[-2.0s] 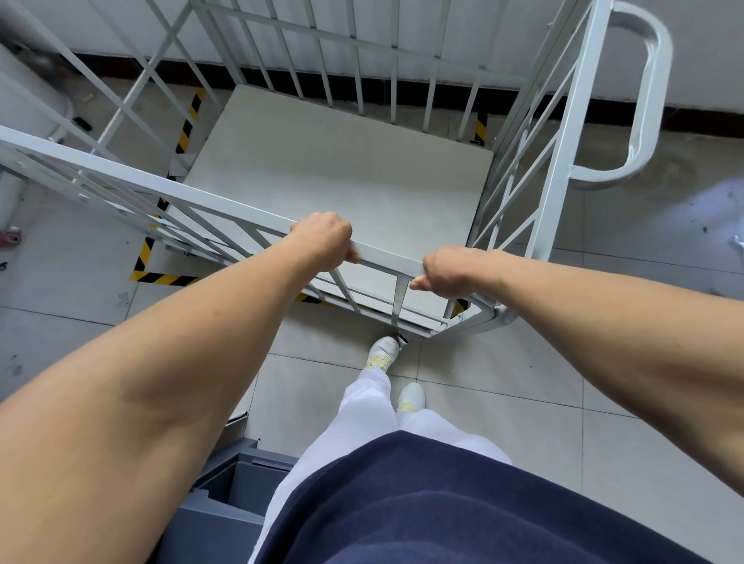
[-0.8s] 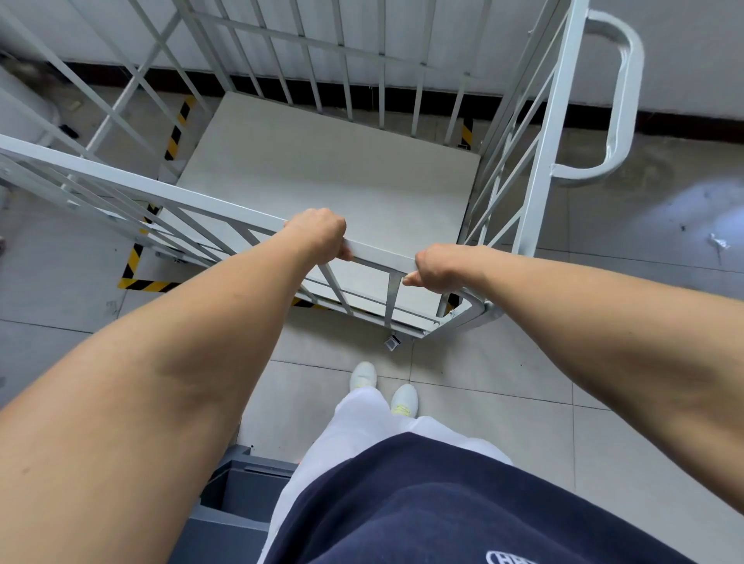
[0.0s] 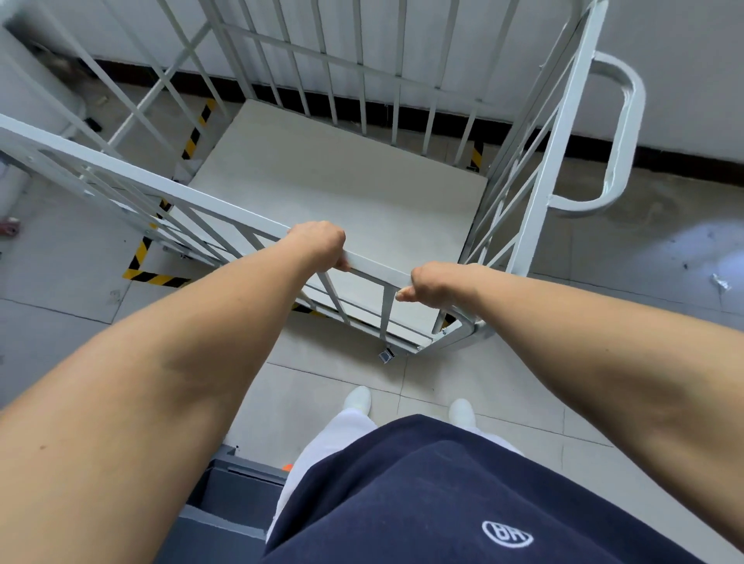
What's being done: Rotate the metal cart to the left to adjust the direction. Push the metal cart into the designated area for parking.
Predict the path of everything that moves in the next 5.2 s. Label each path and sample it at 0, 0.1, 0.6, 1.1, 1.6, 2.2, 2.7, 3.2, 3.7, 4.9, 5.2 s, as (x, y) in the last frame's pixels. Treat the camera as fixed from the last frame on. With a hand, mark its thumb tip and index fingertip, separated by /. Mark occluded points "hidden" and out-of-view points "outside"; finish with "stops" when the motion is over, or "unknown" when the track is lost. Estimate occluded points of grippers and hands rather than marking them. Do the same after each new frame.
white metal cage cart: (337, 177) (337, 181) (334, 166) (334, 166) (334, 166) (334, 166) (499, 103) (478, 109) (474, 108) (476, 104) (459, 106)
left hand: (342, 261)/(330, 260) (341, 262)/(328, 261) (440, 249)/(421, 237) (534, 200)/(507, 191) (608, 169)/(572, 171) (681, 143)/(636, 149) (667, 151)/(629, 164) (629, 160)/(606, 177) (621, 166)/(603, 177) (622, 153)/(591, 167) (594, 169)/(560, 171)
right hand: (396, 290)/(426, 296) (400, 293)/(434, 294) (498, 265)/(503, 249) (580, 199)/(570, 184) (646, 157)/(621, 143) (700, 120)/(663, 107) (673, 124)/(641, 114) (638, 123)/(625, 123) (636, 124)/(621, 130) (633, 111)/(615, 101) (611, 94)/(591, 62)

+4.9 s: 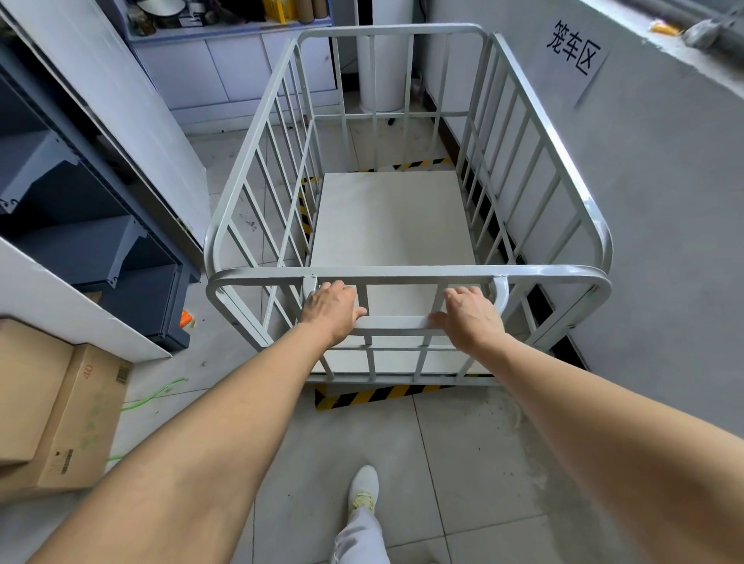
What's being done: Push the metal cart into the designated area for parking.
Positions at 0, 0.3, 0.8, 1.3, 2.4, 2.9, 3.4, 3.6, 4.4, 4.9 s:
white metal cage cart: (398, 215) (399, 214) (398, 218) (400, 217) (416, 204) (414, 200) (410, 199) (410, 199) (410, 199) (405, 207)
left hand: (366, 303)/(350, 292) (352, 296)/(336, 270) (340, 275)/(314, 270) (342, 275)/(316, 272) (401, 254)/(368, 255) (398, 240)/(373, 237) (296, 182)/(289, 182) (260, 173)/(257, 173) (241, 136)/(244, 134) (266, 134)/(278, 123)
right hand: (430, 308)/(447, 300) (459, 297)/(477, 266) (433, 282)/(436, 269) (453, 279)/(438, 269) (505, 253)/(488, 245) (452, 249)/(448, 236) (341, 193)/(348, 185) (309, 181)/(318, 174) (259, 167)/(280, 170) (269, 160)/(285, 169)

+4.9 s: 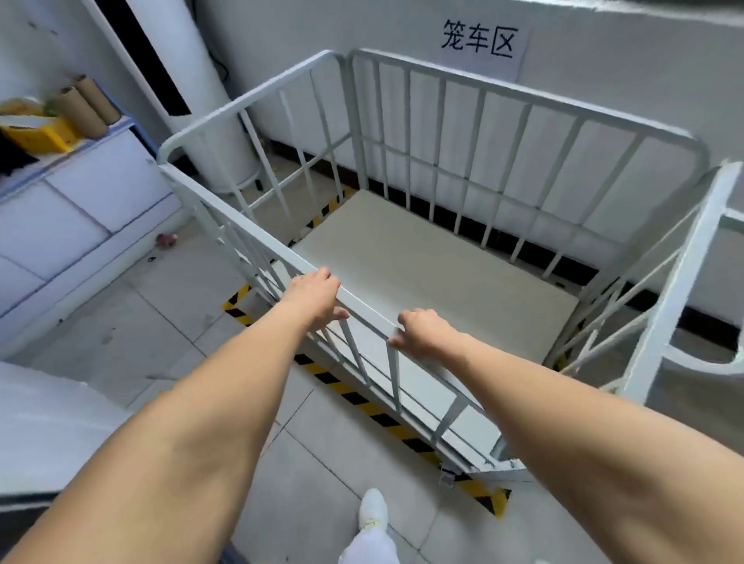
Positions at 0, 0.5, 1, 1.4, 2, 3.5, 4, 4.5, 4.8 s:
white metal cage cart: (436, 262) (422, 255) (417, 257) (415, 258) (418, 258) (421, 257) (415, 256) (416, 256) (421, 251)
left hand: (349, 308)/(334, 281) (369, 317)/(344, 302) (372, 314)/(349, 288) (360, 304)/(330, 290) (371, 313)/(338, 298) (418, 331)/(418, 298) (421, 325)/(420, 313) (449, 324)/(444, 311) (566, 329)/(554, 304)
right hand: (391, 336)/(406, 330) (410, 350)/(435, 365) (411, 351)/(437, 363) (415, 350)/(442, 360) (428, 360)/(457, 367) (460, 343)/(484, 354) (493, 356)/(517, 377) (512, 349)/(532, 363) (674, 341)/(682, 344)

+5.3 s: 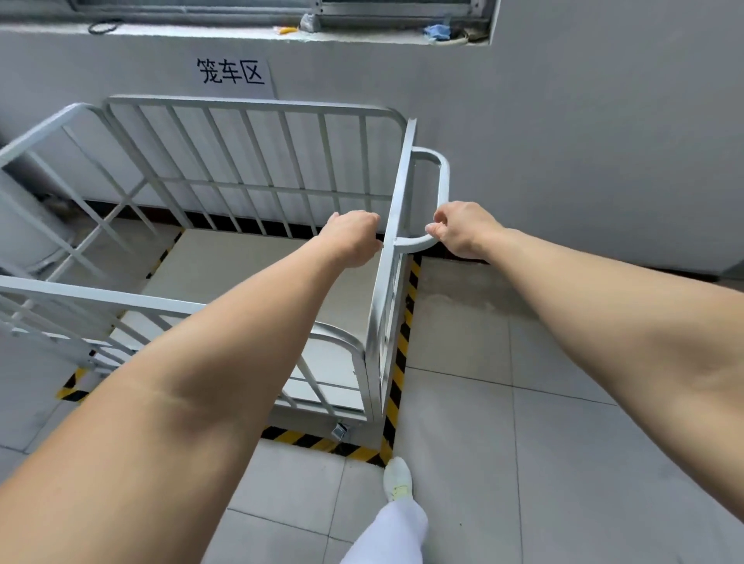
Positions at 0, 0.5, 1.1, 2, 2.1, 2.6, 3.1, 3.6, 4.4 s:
white metal cage cart: (244, 262) (244, 262) (334, 230) (325, 248) (327, 248) (338, 243) (336, 242) (343, 246) (350, 246)
left hand: (376, 237)/(366, 233) (402, 236)/(386, 231) (381, 283)/(373, 272) (366, 299)/(355, 287) (365, 297)/(354, 287) (375, 290)/(364, 280) (358, 287)/(333, 269) (371, 315)/(362, 313) (363, 305)/(366, 303)
right hand: (430, 223)/(437, 225) (450, 200)/(451, 198) (438, 236)/(442, 235) (423, 246)/(424, 251) (422, 245)/(424, 250) (429, 241)/(429, 242) (420, 243)/(417, 241) (431, 241)/(427, 247) (430, 230)/(430, 237)

